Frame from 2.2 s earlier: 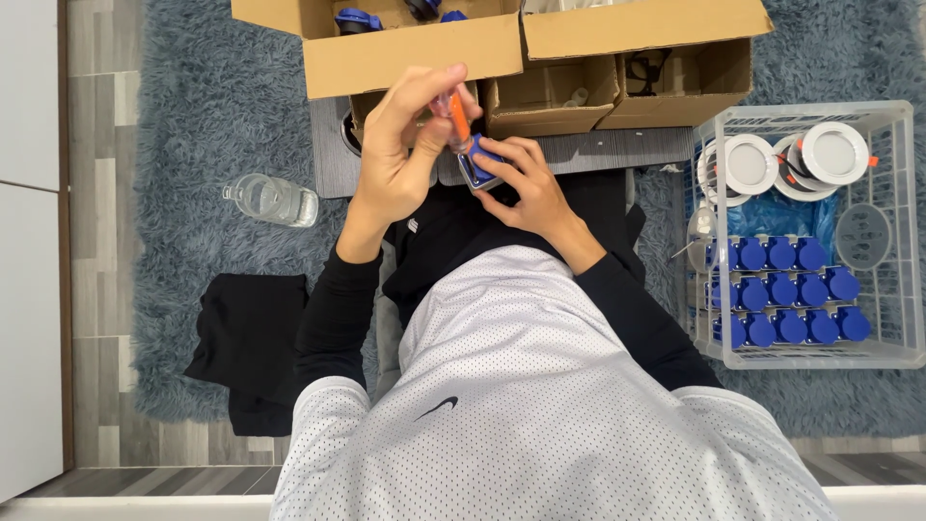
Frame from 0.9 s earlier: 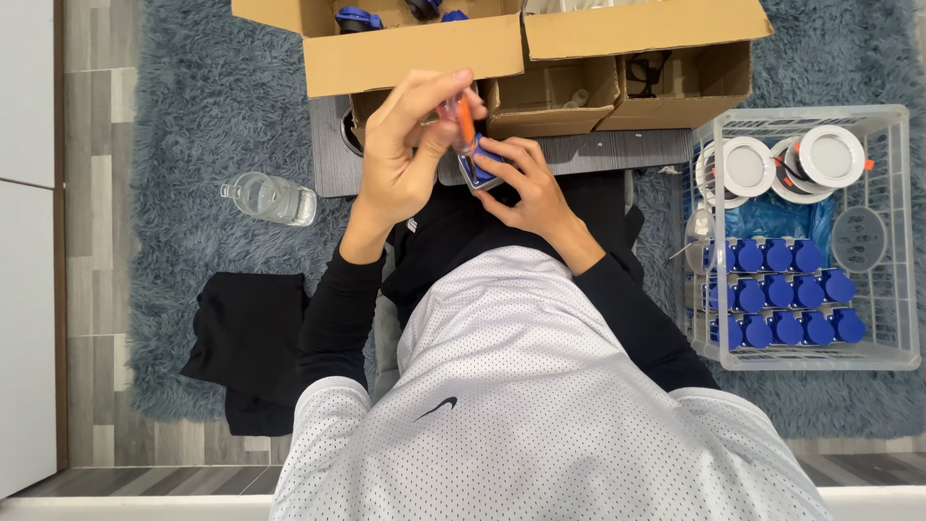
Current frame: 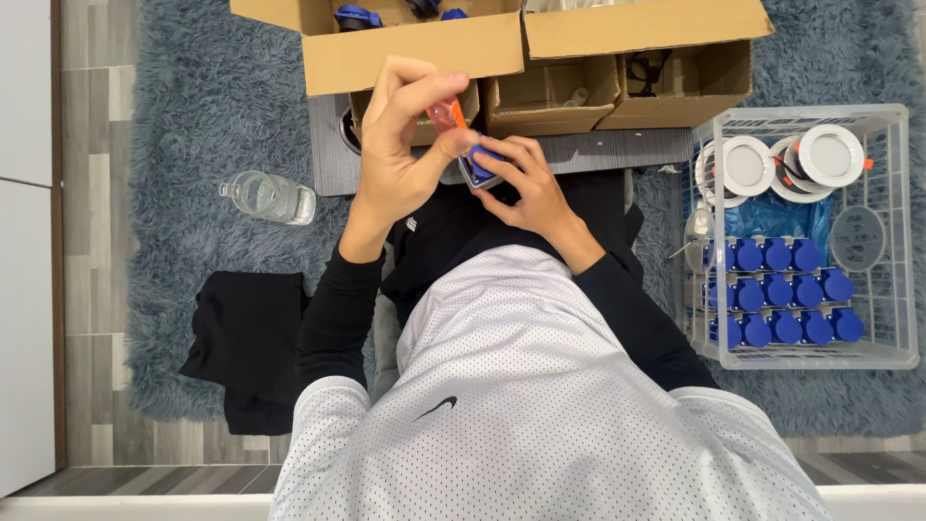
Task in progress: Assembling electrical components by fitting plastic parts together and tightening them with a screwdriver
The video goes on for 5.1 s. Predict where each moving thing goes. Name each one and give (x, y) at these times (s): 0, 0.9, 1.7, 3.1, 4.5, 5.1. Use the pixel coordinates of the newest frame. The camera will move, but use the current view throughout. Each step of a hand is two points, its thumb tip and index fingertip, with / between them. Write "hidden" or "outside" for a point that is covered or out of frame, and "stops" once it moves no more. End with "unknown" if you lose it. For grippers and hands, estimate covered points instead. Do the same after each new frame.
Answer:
orange-handled screwdriver: (454, 116) (454, 126) (452, 132) (458, 139) (484, 287) (459, 246)
assembled blue and white socket: (480, 164) (479, 164) (481, 164) (481, 164) (484, 163) (489, 214)
left hand: (480, 135)/(465, 81) (452, 126)/(462, 76) (445, 123)/(463, 79) (451, 134)/(477, 92) (472, 289)/(496, 291) (445, 231)/(478, 208)
right hand: (480, 191)/(473, 156) (480, 192)/(472, 158) (480, 191)/(474, 157) (474, 189)/(471, 157) (471, 186)/(483, 128) (479, 243)/(484, 181)

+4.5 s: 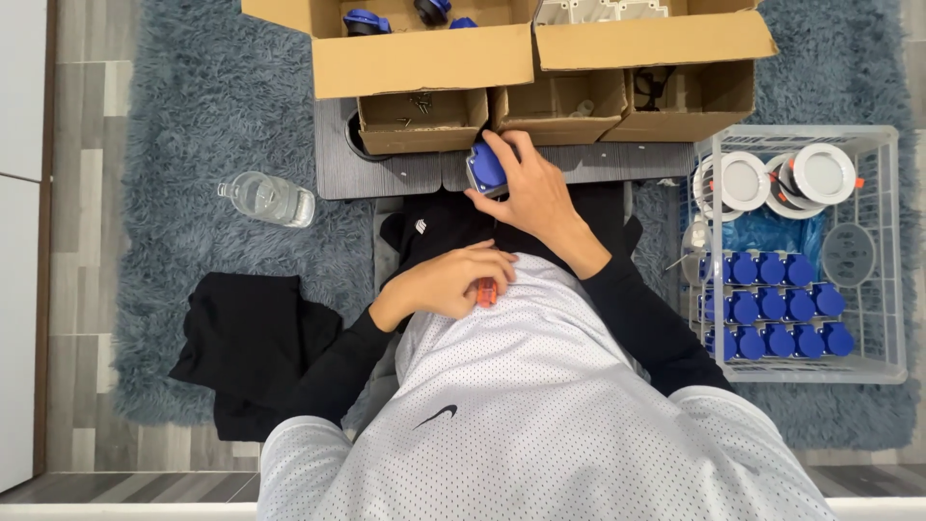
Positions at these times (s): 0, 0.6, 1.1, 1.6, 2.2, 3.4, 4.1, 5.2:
orange-handled screwdriver: (485, 291) (441, 248) stops
assembled blue and white socket: (486, 168) (491, 219) (478, 233) (486, 227) (500, 200) (507, 197) (608, 192) (805, 251)
left hand: (472, 293)/(495, 295) (445, 234)/(479, 213) (467, 253)/(479, 202) (474, 241)/(478, 188) (493, 241)/(487, 207) (460, 210)/(477, 174) (525, 232)/(542, 184) outside
right hand: (472, 191)/(486, 133) (480, 247)/(487, 186) (479, 264)/(487, 179) (487, 252)/(488, 202) (501, 213)/(499, 170) (499, 226)/(512, 164) (572, 213)/(585, 161) (793, 252)/(803, 237)

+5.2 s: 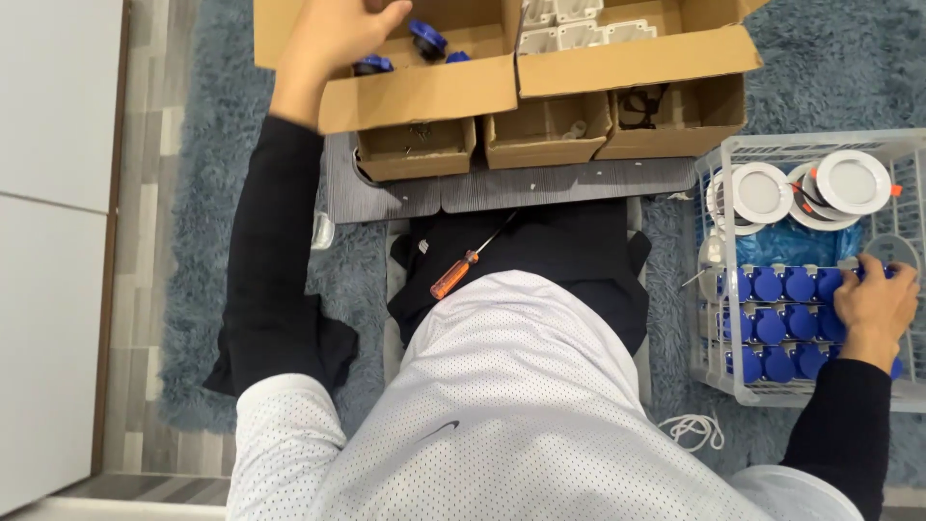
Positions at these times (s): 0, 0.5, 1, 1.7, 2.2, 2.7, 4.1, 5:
assembled blue and white socket: (865, 272) (842, 280) (856, 272) stops
blue socket cover with black insert: (427, 39) hidden hidden (393, 91) (482, 196) (493, 175) (488, 185) (488, 185)
black rubber gasket: hidden hidden hidden hidden hidden hidden (546, 157) (501, 202)
right hand: (853, 272)/(866, 255) (859, 270)/(864, 255) (860, 191)/(872, 173) (683, 114)/(684, 112) (660, 98)/(669, 98) (666, 109)/(678, 88) (570, 176)/(571, 143) (520, 198)/(516, 197)

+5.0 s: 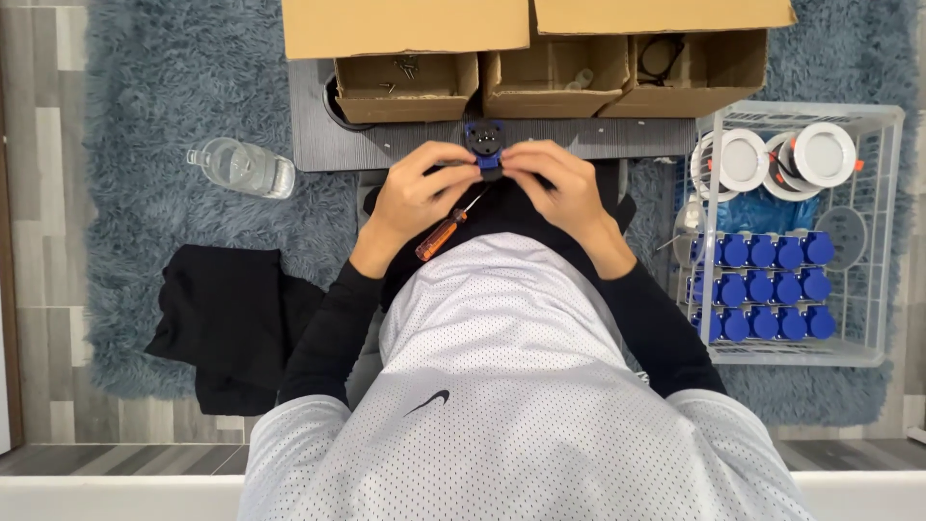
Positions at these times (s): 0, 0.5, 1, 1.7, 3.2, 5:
blue socket cover with black insert: (485, 145) (490, 143) (488, 144) (490, 144) (498, 169) (485, 173)
black rubber gasket: (489, 169) (490, 143) (488, 141) (490, 140) (498, 172) (486, 174)
left hand: (474, 168)/(478, 172) (474, 147)/(478, 150) (476, 149)/(480, 151) (476, 157)/(477, 159) (504, 190)/(478, 158) (475, 198)/(482, 136)
right hand: (508, 166)/(506, 165) (509, 143)/(505, 143) (506, 147)/(502, 147) (508, 152)/(504, 151) (521, 152)/(517, 145) outside

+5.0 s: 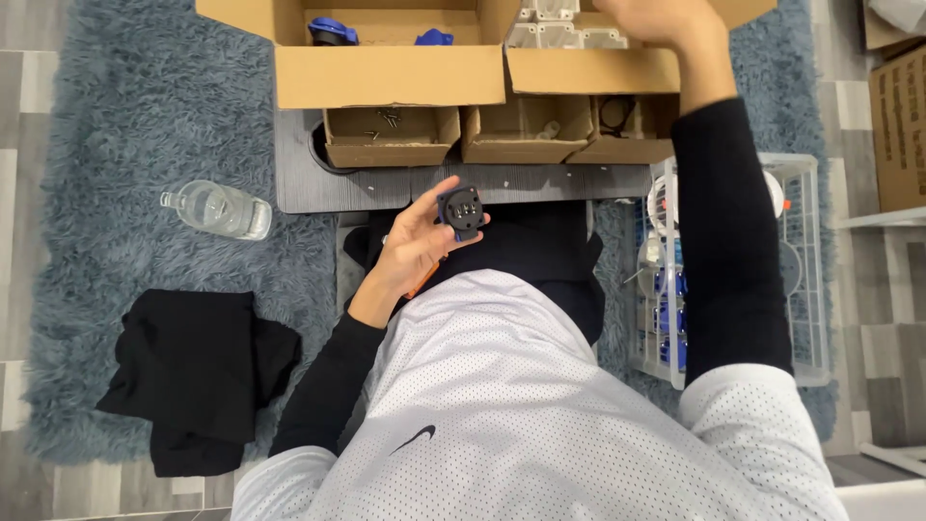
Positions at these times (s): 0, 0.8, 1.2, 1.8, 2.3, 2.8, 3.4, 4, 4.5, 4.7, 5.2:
blue socket cover with black insert: (462, 211) (440, 216) (427, 214) (458, 239) (496, 255) (490, 249) (439, 242) (424, 236) stops
black rubber gasket: (462, 211) (440, 216) (427, 214) hidden hidden hidden hidden hidden hidden hidden hidden
white plastic socket housing: (603, 39) (638, 11) (618, 212) (508, 241) (514, 244) (510, 241) (467, 233) (455, 231) (457, 232) (454, 229) (452, 226)
small white plastic plug: hidden hidden hidden hidden hidden hidden hidden hidden hidden (518, 120) (506, 184)
left hand: (452, 234)/(456, 177) (449, 254)/(438, 181) (425, 240)/(420, 184) (472, 271)/(449, 200) (498, 276)/(499, 235) (493, 275)/(491, 231) (452, 232)/(456, 194) (429, 221)/(444, 199) (436, 226)/(446, 201) (433, 223)/(444, 199) (424, 216)/(440, 199)
right hand: (605, 2)/(623, 10) outside (637, 180)/(587, 171) (497, 272)/(497, 215) (493, 274)/(495, 220) (493, 267)/(495, 218) (475, 256)/(474, 189) (477, 133)/(489, 147) (502, 130)/(506, 128) (522, 129)/(516, 115) (506, 197)/(511, 186)

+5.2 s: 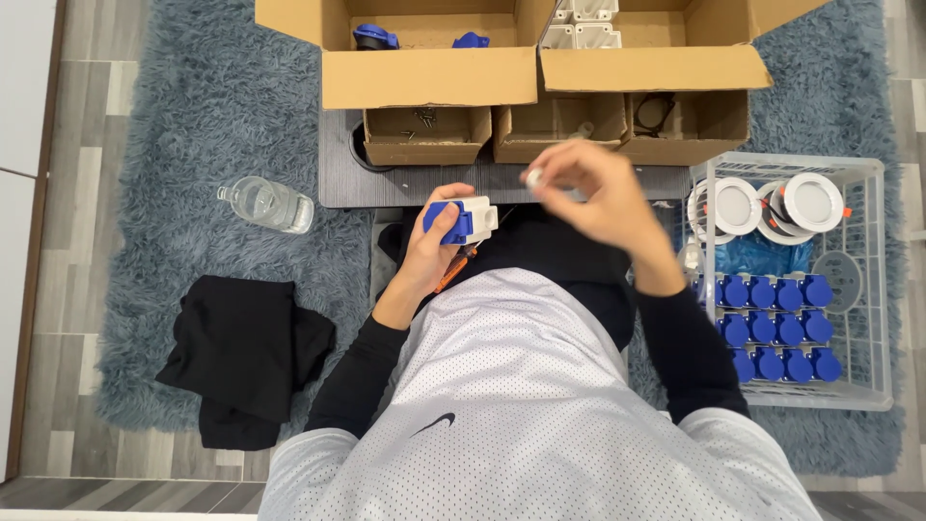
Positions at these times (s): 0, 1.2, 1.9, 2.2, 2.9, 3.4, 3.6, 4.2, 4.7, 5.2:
blue socket cover with black insert: (447, 223) (456, 233) (473, 243) (484, 255) (454, 232) (505, 261) (504, 263) (466, 244) (472, 247) (465, 195)
white plastic socket housing: (477, 219) (472, 217) (478, 220) (487, 226) (479, 214) (511, 235) (509, 237) (471, 215) (475, 218) (452, 209)
small white plastic plug: (532, 178) (495, 223) (508, 222) (512, 227) (502, 220) (541, 241) (531, 235) (502, 217) (503, 216) hidden
left hand: (451, 208)/(468, 193) (478, 226)/(474, 200) (502, 246)/(482, 209) (517, 258)/(492, 211) (473, 232)/(473, 195) (543, 272)/(518, 227) (544, 278)/(519, 230) (503, 246)/(474, 203) (510, 250)/(478, 202) (479, 217)/(459, 168)
right hand: (532, 191)/(537, 180) (498, 230)/(497, 230) (505, 231)/(505, 219) (510, 230)/(512, 220) (572, 172)/(547, 162) (600, 183)/(542, 185) (573, 189)/(514, 202) (507, 231)/(505, 220) (506, 220)/(503, 207) (471, 280)/(462, 253)

